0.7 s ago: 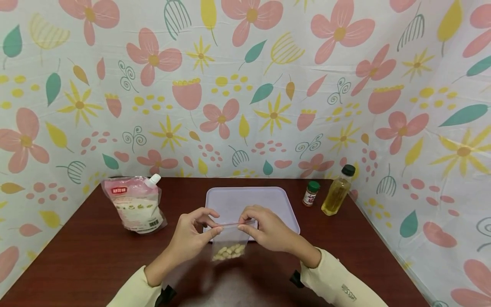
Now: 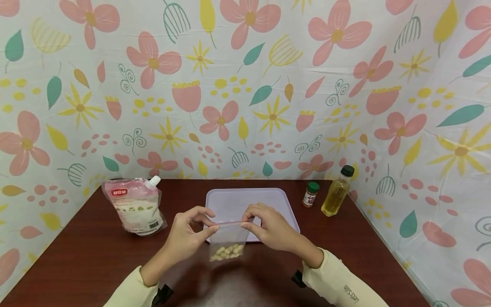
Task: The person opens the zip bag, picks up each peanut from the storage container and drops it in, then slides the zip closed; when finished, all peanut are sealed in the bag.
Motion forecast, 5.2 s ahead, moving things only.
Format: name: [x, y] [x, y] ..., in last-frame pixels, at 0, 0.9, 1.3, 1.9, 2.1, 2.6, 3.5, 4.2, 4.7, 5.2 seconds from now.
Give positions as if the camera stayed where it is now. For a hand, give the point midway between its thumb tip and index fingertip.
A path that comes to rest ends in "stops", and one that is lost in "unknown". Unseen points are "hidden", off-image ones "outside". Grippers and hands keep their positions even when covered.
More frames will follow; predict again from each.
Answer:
clear zip bag of peanuts: [228, 241] [227, 240] [227, 238] [222, 235] [221, 234] [225, 233] [212, 235] [194, 250] [186, 244] [185, 238]
left hand: [224, 223] [219, 223] [217, 223] [214, 219] [213, 217] [214, 222] [202, 221] [187, 231] [180, 227] [178, 215]
right hand: [250, 226] [253, 222] [253, 221] [250, 219] [249, 219] [246, 216] [236, 220] [223, 233] [214, 225] [209, 214]

